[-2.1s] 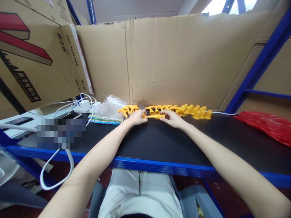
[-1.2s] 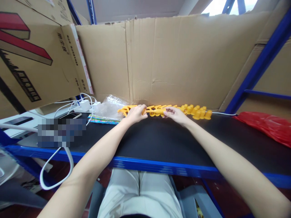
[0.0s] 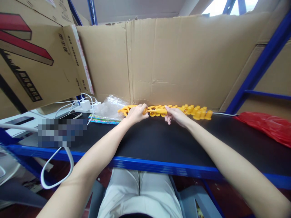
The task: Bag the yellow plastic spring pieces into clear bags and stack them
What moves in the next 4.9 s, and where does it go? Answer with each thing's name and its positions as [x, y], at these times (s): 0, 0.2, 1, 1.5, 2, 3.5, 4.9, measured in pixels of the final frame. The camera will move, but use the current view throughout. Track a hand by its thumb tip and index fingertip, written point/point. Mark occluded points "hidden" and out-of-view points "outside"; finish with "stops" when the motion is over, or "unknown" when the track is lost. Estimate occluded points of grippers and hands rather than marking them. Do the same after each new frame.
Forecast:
yellow plastic spring piece: [156, 111] [157, 111] [158, 111] [157, 112] [157, 112] [158, 112] [176, 111]
left hand: [146, 114]/[147, 109] [146, 114]/[147, 110] [147, 113]/[148, 110] [149, 115]/[148, 110] [150, 115]/[147, 111] [151, 115]/[148, 111] [139, 116]/[142, 114]
right hand: [166, 105]/[165, 115] [165, 106]/[163, 114] [165, 108]/[165, 114] [164, 108]/[163, 114] [164, 111]/[163, 110] [164, 109]/[163, 112] [176, 113]/[176, 108]

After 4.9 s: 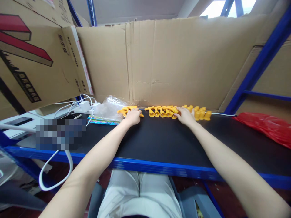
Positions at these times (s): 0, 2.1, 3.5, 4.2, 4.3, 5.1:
yellow handle with metal spring: hidden [134, 110] [138, 114] [149, 120] stops
left hand: [138, 117]/[141, 115] [134, 112]/[136, 110] [140, 104]/[140, 108] [149, 122]/[147, 122] stops

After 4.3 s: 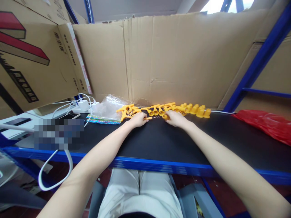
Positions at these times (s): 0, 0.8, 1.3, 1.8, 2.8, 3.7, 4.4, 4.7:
yellow handle with metal spring: [149, 118] [149, 117] [149, 112] [149, 112] stops
yellow bell-shaped plastic sleeve: [165, 117] [164, 117] [160, 114] [161, 112] stops
left hand: [148, 120]/[146, 121] [147, 119]/[146, 119] [149, 114]/[148, 111] [149, 114]/[147, 108] [145, 115]/[146, 109] stops
right hand: [166, 120]/[165, 117] [165, 119]/[163, 115] [160, 117]/[157, 113] [161, 115]/[158, 110] [160, 115]/[158, 107] [163, 109]/[163, 106] [165, 108]/[162, 111] [164, 110]/[163, 113]

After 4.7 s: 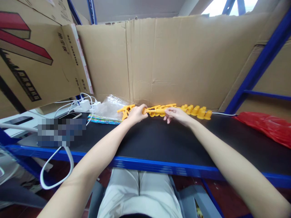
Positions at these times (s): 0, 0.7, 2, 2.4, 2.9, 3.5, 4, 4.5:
yellow handle with metal spring: [149, 111] [149, 111] [149, 111] [150, 111] [150, 111] [150, 111] [163, 101] [170, 107]
yellow bell-shaped plastic sleeve: [161, 111] [161, 111] [161, 111] [161, 111] [161, 111] [161, 111] [176, 103] [174, 112]
left hand: [145, 114]/[147, 109] [145, 114]/[146, 109] [146, 114]/[147, 108] [148, 114]/[148, 109] [148, 114]/[148, 109] [149, 115]/[148, 109] [145, 114]/[147, 108] [139, 120]/[142, 121]
right hand: [165, 111]/[164, 113] [164, 114]/[163, 109] [164, 112]/[164, 109] [163, 111]/[163, 111] [164, 110]/[163, 112] [165, 108]/[163, 112] [176, 102]/[178, 103] [172, 113]/[173, 108]

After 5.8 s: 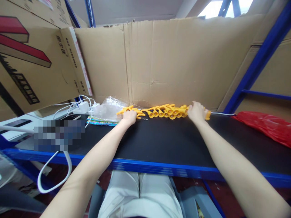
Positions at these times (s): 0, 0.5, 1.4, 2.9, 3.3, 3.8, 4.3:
yellow handle with metal spring: [136, 115] [142, 114] [145, 115] [149, 114] [148, 112] stops
yellow bell-shaped plastic sleeve: hidden [195, 119] [164, 118] [160, 115] [160, 112] stops
left hand: [133, 117]/[135, 117] [142, 117]/[142, 117] [143, 118]/[143, 116] [147, 117]/[149, 113] [146, 115]/[147, 111] stops
right hand: [191, 106]/[192, 102] [193, 113]/[195, 112] [165, 121]/[165, 118] [161, 117]/[158, 113] [163, 114]/[162, 109] [163, 114]/[162, 108] [164, 108]/[163, 115]

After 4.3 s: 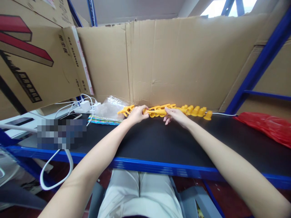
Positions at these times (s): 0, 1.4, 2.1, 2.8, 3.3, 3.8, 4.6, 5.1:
yellow handle with metal spring: [149, 111] [150, 112] [149, 112] [162, 103] [164, 106] [164, 106] hidden hidden
yellow bell-shaped plastic sleeve: [161, 112] [161, 111] [161, 112] [172, 108] hidden hidden hidden hidden
left hand: [148, 114]/[148, 110] [149, 115]/[148, 111] [149, 115]/[148, 111] [134, 117]/[137, 115] [139, 118]/[137, 116] [138, 116]/[136, 115] [138, 114]/[138, 115] [142, 119]/[145, 114]
right hand: [165, 108]/[164, 115] [163, 112]/[162, 110] [164, 111]/[161, 113] [170, 111]/[170, 105] [167, 115]/[163, 109] [165, 118]/[163, 108] [206, 110]/[208, 106] [200, 117]/[201, 116]

